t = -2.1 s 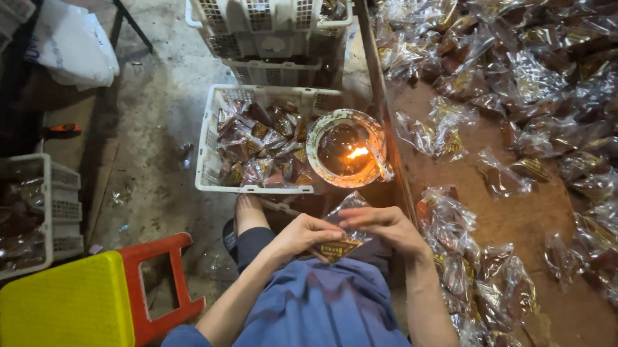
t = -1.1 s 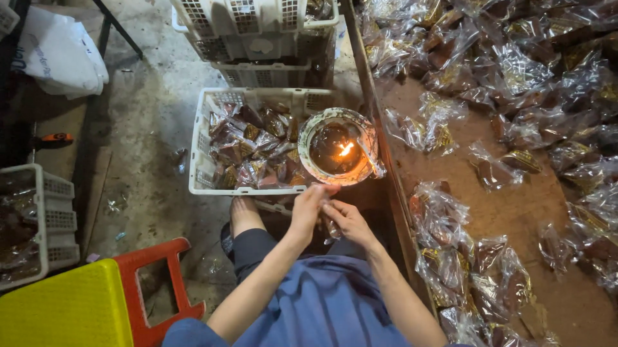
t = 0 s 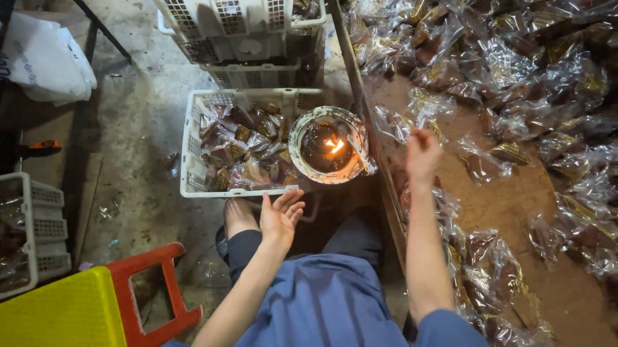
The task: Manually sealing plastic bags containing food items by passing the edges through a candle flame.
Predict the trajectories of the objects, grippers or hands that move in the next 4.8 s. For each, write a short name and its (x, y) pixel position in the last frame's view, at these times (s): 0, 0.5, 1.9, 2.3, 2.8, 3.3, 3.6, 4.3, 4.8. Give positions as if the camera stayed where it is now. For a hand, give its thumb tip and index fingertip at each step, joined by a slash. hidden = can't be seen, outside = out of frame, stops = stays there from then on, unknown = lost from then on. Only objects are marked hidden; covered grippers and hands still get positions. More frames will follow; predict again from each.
clear bag of brown food with gold label: (430, 125) (430, 152) (319, 213) (319, 263) (317, 223) (333, 220) (333, 233) (333, 205) (316, 200)
left hand: (264, 192)/(293, 191) (296, 198)/(316, 204) (315, 197)/(318, 207) (318, 256)/(320, 255) (313, 225)/(318, 231) (325, 222)/(326, 225) (331, 233)/(329, 231) (328, 201)/(330, 203) (311, 178)/(320, 189)
right hand: (409, 138)/(412, 130) (439, 143)/(442, 143) (332, 201)/(334, 196) (321, 230)/(310, 230) (346, 193)/(348, 167) (352, 196)/(349, 191) (342, 225)/(333, 214) (337, 194)/(325, 192) (318, 200)/(314, 212)

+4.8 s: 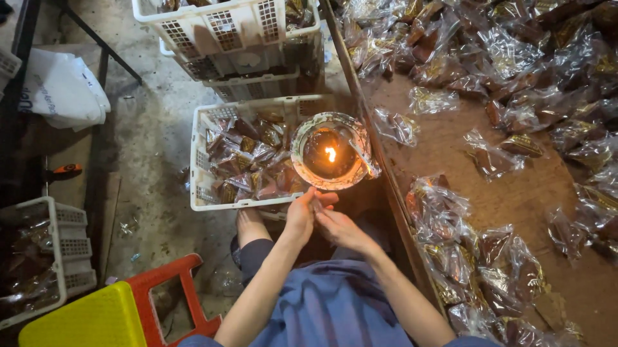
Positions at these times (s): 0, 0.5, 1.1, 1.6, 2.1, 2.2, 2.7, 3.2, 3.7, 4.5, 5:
clear bag of brown food with gold label: (318, 207) (339, 188) (303, 206) hidden hidden hidden hidden hidden hidden hidden hidden
clear bag of brown food with gold label: (397, 126) (397, 126) (397, 126) (410, 132) (337, 228) (347, 233) (352, 200) (346, 186) (337, 211) (334, 242) (332, 216)
left hand: (313, 185)/(323, 195) (334, 211)/(349, 217) (292, 197)/(303, 198) (309, 209)/(322, 209) (329, 204)/(344, 210) (309, 202)/(329, 199) (332, 215)/(338, 205) (328, 209)/(331, 202) (335, 208)/(337, 207) (342, 246)/(343, 237) (327, 206)/(325, 201)
right hand: (322, 206)/(319, 218) (334, 171)/(330, 184) (343, 166)/(344, 154) (431, 128)/(422, 135) (341, 214)/(346, 225) (361, 241)/(365, 241) (352, 199)/(352, 203) (340, 194)/(340, 192) (344, 192)/(340, 199) (348, 235)/(338, 234) (356, 195)/(356, 188)

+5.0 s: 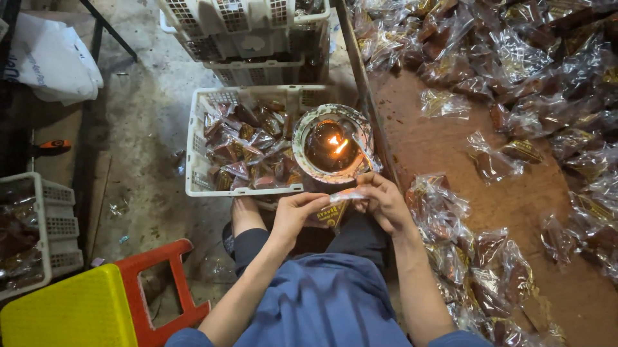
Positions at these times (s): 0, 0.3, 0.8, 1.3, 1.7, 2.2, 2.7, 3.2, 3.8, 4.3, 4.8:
clear bag of brown food with gold label: (334, 209) (338, 207) (331, 192) (334, 179) (329, 199) hidden hidden hidden hidden hidden hidden
clear bag of brown food with gold label: (438, 197) (438, 197) (438, 197) (438, 197) (438, 197) (438, 197) (450, 196) (347, 210) (337, 228) (329, 226) (330, 208)
left hand: (329, 199)/(327, 194) (334, 204)/(338, 207) (303, 177)/(316, 173) (322, 195)/(334, 198) (319, 192)/(327, 188) (274, 197)/(293, 191) (325, 201)/(330, 195) (351, 214)/(341, 199) (343, 230)/(351, 234) (340, 220)/(340, 216) (327, 198)/(332, 201)
right hand: (359, 189)/(358, 182) (341, 181)/(330, 189) (332, 176)/(324, 191) (332, 167)/(327, 170) (321, 196)/(338, 160) (443, 188)/(452, 171) (451, 195)/(448, 183) (361, 203)/(363, 184) (348, 214)/(347, 209) (350, 214)/(344, 211) (338, 203)/(334, 192)

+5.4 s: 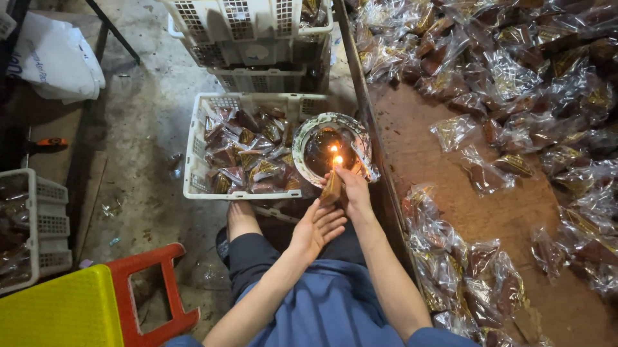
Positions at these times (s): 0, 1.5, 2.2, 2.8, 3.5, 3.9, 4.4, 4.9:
clear bag of brown food with gold label: (486, 173) (403, 207) (337, 257) (334, 221) (329, 222) (330, 204) (320, 197) (282, 195)
left hand: (319, 199)/(335, 207) (335, 215)/(338, 209) (332, 254)/(331, 257) (333, 226)/(336, 222) (324, 215)/(323, 206) (320, 205)/(325, 211) (307, 195)/(315, 195) (274, 191)/(284, 192)
right hand: (334, 166)/(330, 171) (394, 190)/(403, 186) (336, 218)/(332, 226) (360, 207)/(361, 196) (348, 208)/(352, 215) (330, 190)/(324, 193) (320, 195)/(321, 197) (376, 172)/(379, 163)

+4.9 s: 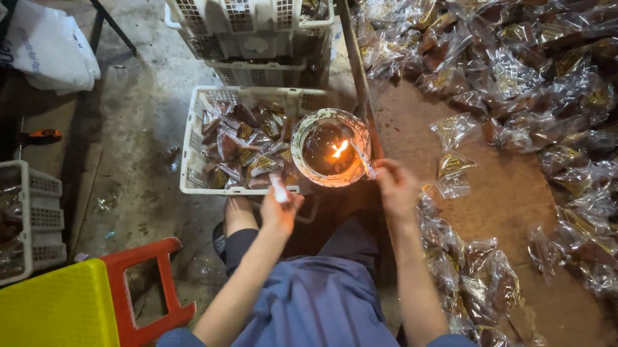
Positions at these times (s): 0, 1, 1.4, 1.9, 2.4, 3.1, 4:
clear bag of brown food with gold label: (454, 174) (354, 215) (327, 206) (350, 216) (330, 220) (334, 236) (317, 233)
left hand: (272, 186)/(282, 187) (350, 217)/(345, 197) (309, 189)/(313, 189) (348, 257)/(341, 210) (315, 201)/(326, 222) (336, 249)/(336, 253) (324, 241)/(322, 238)
right hand: (376, 169)/(379, 160) (348, 227)/(348, 238) (342, 205)/(342, 218) (334, 222)/(339, 236) (335, 201)/(336, 198) (348, 204)/(341, 198) (330, 227)/(322, 217)

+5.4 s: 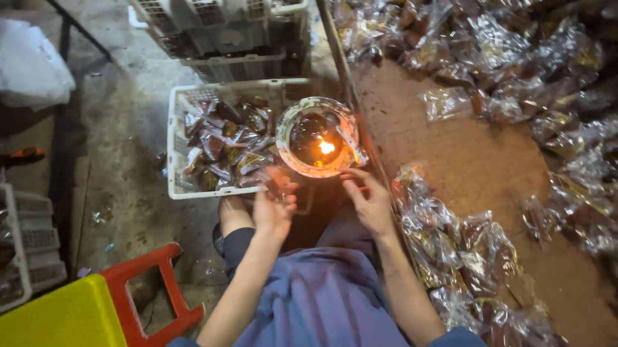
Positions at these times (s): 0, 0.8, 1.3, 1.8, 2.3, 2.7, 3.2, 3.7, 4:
clear bag of brown food with gold label: (410, 183) (408, 190) (327, 191) (323, 260) (322, 220) (310, 192) (322, 175) (259, 161) hidden
left hand: (265, 177)/(285, 178) (349, 205)/(346, 185) (335, 207)/(325, 185) (334, 230)/(343, 223) (328, 228)/(328, 219) (302, 183)/(303, 182) (309, 186)/(321, 194) (260, 180)/(291, 179) (286, 186)/(311, 190)
right hand: (343, 182)/(344, 169) (417, 195)/(422, 175) (336, 195)/(339, 197) (323, 241)/(321, 245) (333, 215)/(324, 207) (334, 187)/(334, 179) (319, 155)/(316, 160) (375, 171)/(377, 166) (413, 196)/(424, 194)

